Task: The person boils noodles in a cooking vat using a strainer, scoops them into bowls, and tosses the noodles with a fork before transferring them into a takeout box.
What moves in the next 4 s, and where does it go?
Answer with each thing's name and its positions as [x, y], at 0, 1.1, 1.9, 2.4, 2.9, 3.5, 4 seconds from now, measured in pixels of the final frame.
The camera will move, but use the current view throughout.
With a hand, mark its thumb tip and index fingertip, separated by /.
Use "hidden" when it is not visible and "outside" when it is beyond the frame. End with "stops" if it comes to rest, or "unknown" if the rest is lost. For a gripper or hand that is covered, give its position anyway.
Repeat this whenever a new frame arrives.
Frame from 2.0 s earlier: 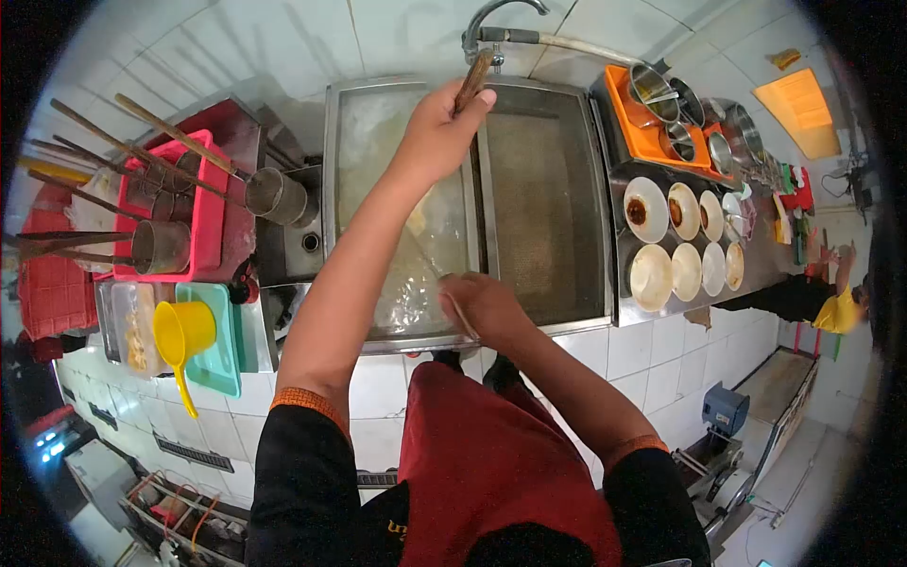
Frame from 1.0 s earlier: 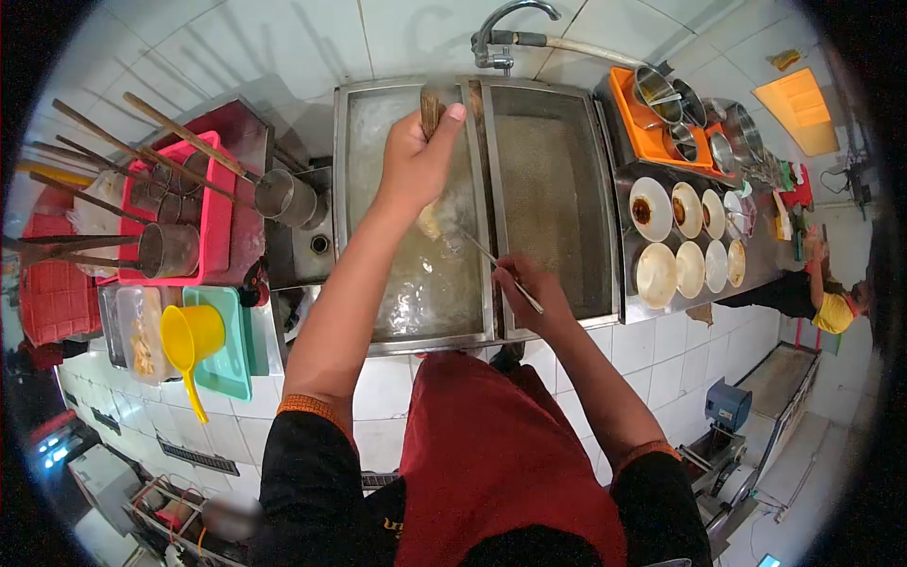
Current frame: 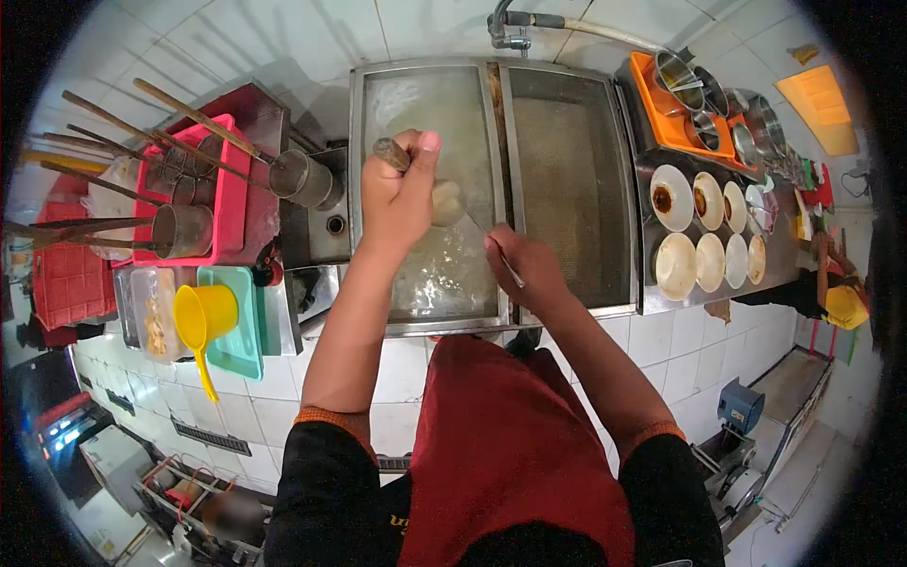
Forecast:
long-handled noodle strainer: [442, 203] [471, 273] [500, 294] [599, 347] [663, 340] [674, 342] [574, 417]
long thin stirring stick: [492, 248] [511, 289] [510, 294] [589, 359] [614, 351] [654, 373] [612, 391]
portion of yellow noodles: [445, 206] [474, 277] [503, 295] [599, 350] [662, 343] [672, 344] [576, 419]
left hand: [433, 135]/[429, 168] [439, 222]/[430, 259] [494, 216]/[474, 259] [584, 297]/[550, 365] [703, 328]/[644, 385] [731, 554]/[672, 556] [584, 370]/[547, 397]
right hand: [491, 246]/[500, 243] [508, 283]/[515, 282] [509, 295]/[513, 295] [594, 370]/[597, 362] [621, 371]/[623, 359] [662, 383]/[658, 375] [614, 394]/[609, 383]

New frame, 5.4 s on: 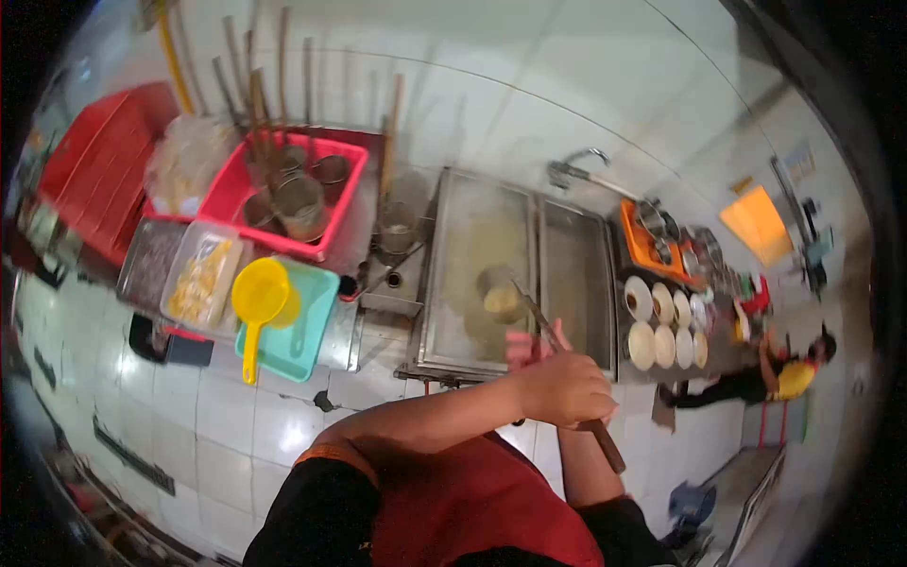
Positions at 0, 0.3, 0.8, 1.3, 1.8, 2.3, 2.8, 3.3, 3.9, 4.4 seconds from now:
long-handled noodle strainer: [500, 293] [541, 278] [572, 303] [649, 291] [614, 345] [589, 335] [624, 344] [684, 364] [716, 303] [707, 302]
portion of yellow noodles: [500, 301] [535, 283] [574, 310] [648, 299] [598, 342] [603, 339] [609, 336] [670, 357] [688, 320] [693, 308]
left hand: [605, 414]/[596, 408] [582, 404]/[604, 377] [362, 474]/[347, 468] [405, 463]/[397, 459] [375, 489]/[371, 486] [368, 495]/[365, 493] [366, 479]/[362, 474] unknown
right hand: [554, 322]/[512, 332] [556, 303]/[548, 310] [563, 337]/[555, 337] [630, 340]/[621, 342] [613, 317]/[611, 327] [592, 304]/[591, 313] [597, 368]/[594, 374] [680, 361]/[672, 366] [689, 311]/[684, 312] [686, 305]/[677, 303]

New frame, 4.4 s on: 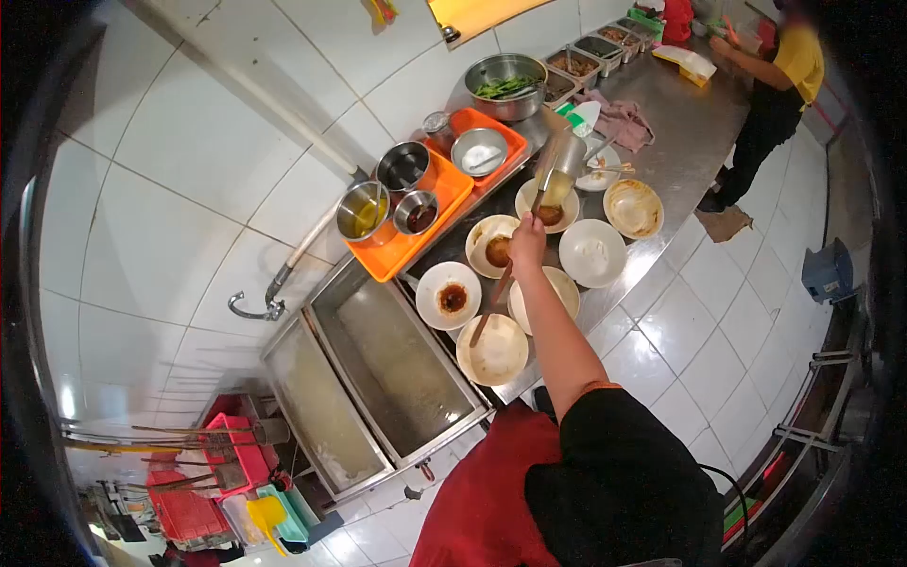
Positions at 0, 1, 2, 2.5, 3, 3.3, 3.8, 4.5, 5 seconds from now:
long-handled noodle strainer: [561, 159] [518, 197] [289, 544] [352, 484] [373, 515] hidden hidden hidden hidden
portion of yellow noodles: [554, 189] [550, 206] [550, 206] [550, 206] [550, 206] [550, 206] [550, 206] [550, 206] [542, 216]
metal fork: hidden hidden hidden hidden [596, 168] [596, 168] [596, 168] [590, 165] [573, 162]
right hand: [528, 209]/[520, 216] [499, 218]/[500, 227] [446, 519]/[454, 510] [494, 501]/[501, 489] [639, 409]/[638, 407] [662, 379]/[661, 377] [699, 219]/[699, 219] [606, 163]/[608, 161] [598, 147]/[596, 146]

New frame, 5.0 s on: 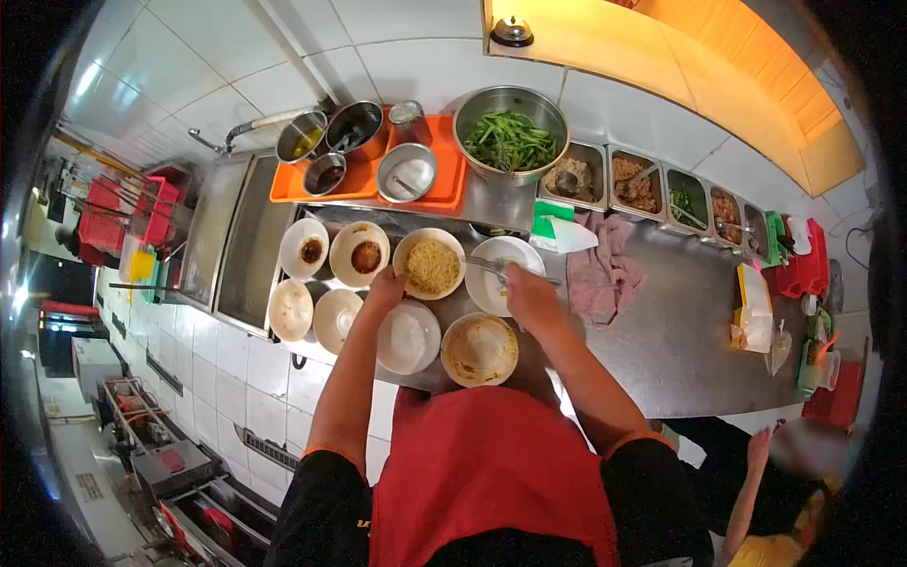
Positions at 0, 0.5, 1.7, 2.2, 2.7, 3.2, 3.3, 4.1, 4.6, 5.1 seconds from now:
portion of yellow noodles: [432, 266] [429, 269] [496, 309] [505, 316] [504, 304] [500, 309] [498, 302] [486, 324] [503, 332] [559, 362]
cream mixing bowl: [429, 264] [433, 267] [505, 312] [505, 315] [511, 306] [508, 310] [506, 309] [489, 316] [508, 327] [567, 359]
metal fork: [482, 264] [456, 275] [541, 306] [558, 329] [562, 327] [535, 320] [540, 317] [520, 332] [544, 351] [618, 339]
left hand: [402, 271]/[401, 273] [404, 273]/[397, 252] [451, 287]/[475, 282] [449, 295]/[473, 284] [451, 292]/[476, 283] [453, 293]/[473, 282] [448, 297]/[469, 291] [429, 307]/[467, 298] [457, 317]/[487, 313] [531, 323]/[560, 331]
right hand: [511, 280]/[513, 277] [461, 266]/[464, 268] [576, 331]/[584, 329] [573, 341]/[576, 346] [584, 345]/[586, 339] [535, 322]/[538, 321] [546, 320]/[547, 320] [524, 325]/[530, 329] [556, 362]/[563, 368] [627, 341]/[640, 345]

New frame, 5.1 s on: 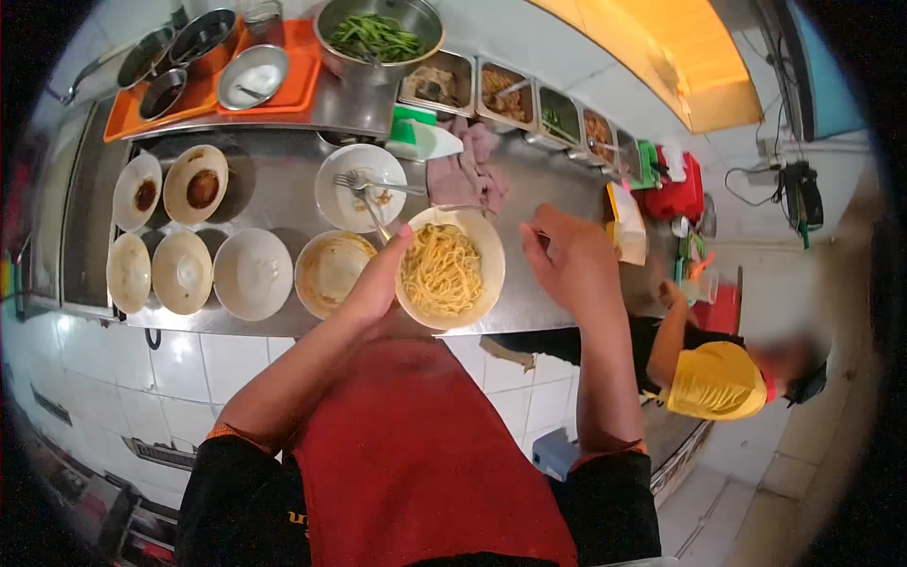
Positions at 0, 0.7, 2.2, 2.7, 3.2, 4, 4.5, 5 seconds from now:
portion of yellow noodles: [442, 269] [461, 293] [511, 322] [521, 335] [487, 323] [478, 310] [519, 299] [525, 290]
cream mixing bowl: [449, 266] [471, 290] [502, 321] [515, 339] [494, 320] [485, 311] [519, 307] [513, 298]
metal fork: [516, 231] [491, 318] [555, 364] [575, 348] [513, 356] [502, 343] [556, 336] [572, 323]
left hand: [404, 224]/[437, 235] [440, 245]/[464, 259] [490, 274]/[503, 291] [513, 292]/[521, 313] [490, 273]/[499, 299] [473, 265]/[481, 289] [508, 257]/[516, 282] [504, 253]/[505, 274]
right hand: [530, 230]/[545, 233] [505, 323]/[517, 329] [570, 381]/[575, 393] [593, 380]/[599, 394] [518, 358]/[524, 369] [509, 345]/[515, 353] [569, 346]/[572, 354] [591, 344]/[596, 356]

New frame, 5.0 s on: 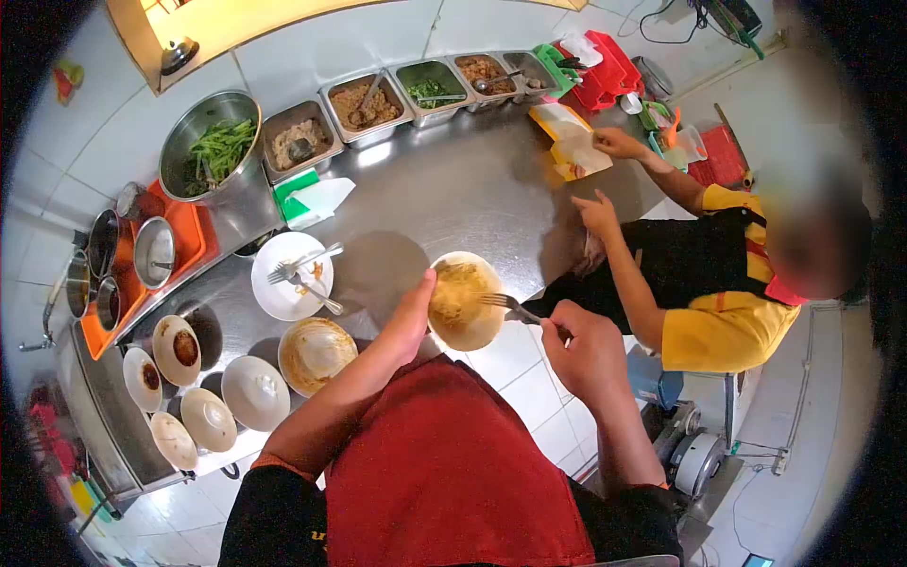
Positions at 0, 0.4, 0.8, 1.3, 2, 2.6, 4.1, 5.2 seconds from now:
portion of yellow noodles: [461, 295] [465, 318] [468, 320] [416, 365] [376, 424] [352, 427] [479, 213] [489, 209]
cream mixing bowl: [465, 301] [469, 310] [461, 313] [427, 356] [384, 406] [359, 413] [459, 218] [436, 204]
metal fork: [517, 309] [504, 325] [524, 337] [459, 370] [419, 437] [402, 431] [518, 219] [506, 220]
left hand: [427, 268]/[449, 279] [436, 270]/[458, 283] [413, 281]/[442, 280] [373, 330]/[408, 324] [315, 387]/[356, 365] [290, 394]/[333, 377] [426, 196]/[442, 209] [407, 187]/[405, 191]
right hand: [549, 320]/[562, 329] [514, 318]/[525, 319] [544, 342]/[555, 347] [462, 368]/[474, 370] [432, 436]/[446, 434] [420, 435]/[439, 434] [532, 220]/[537, 219] [517, 233]/[514, 228]

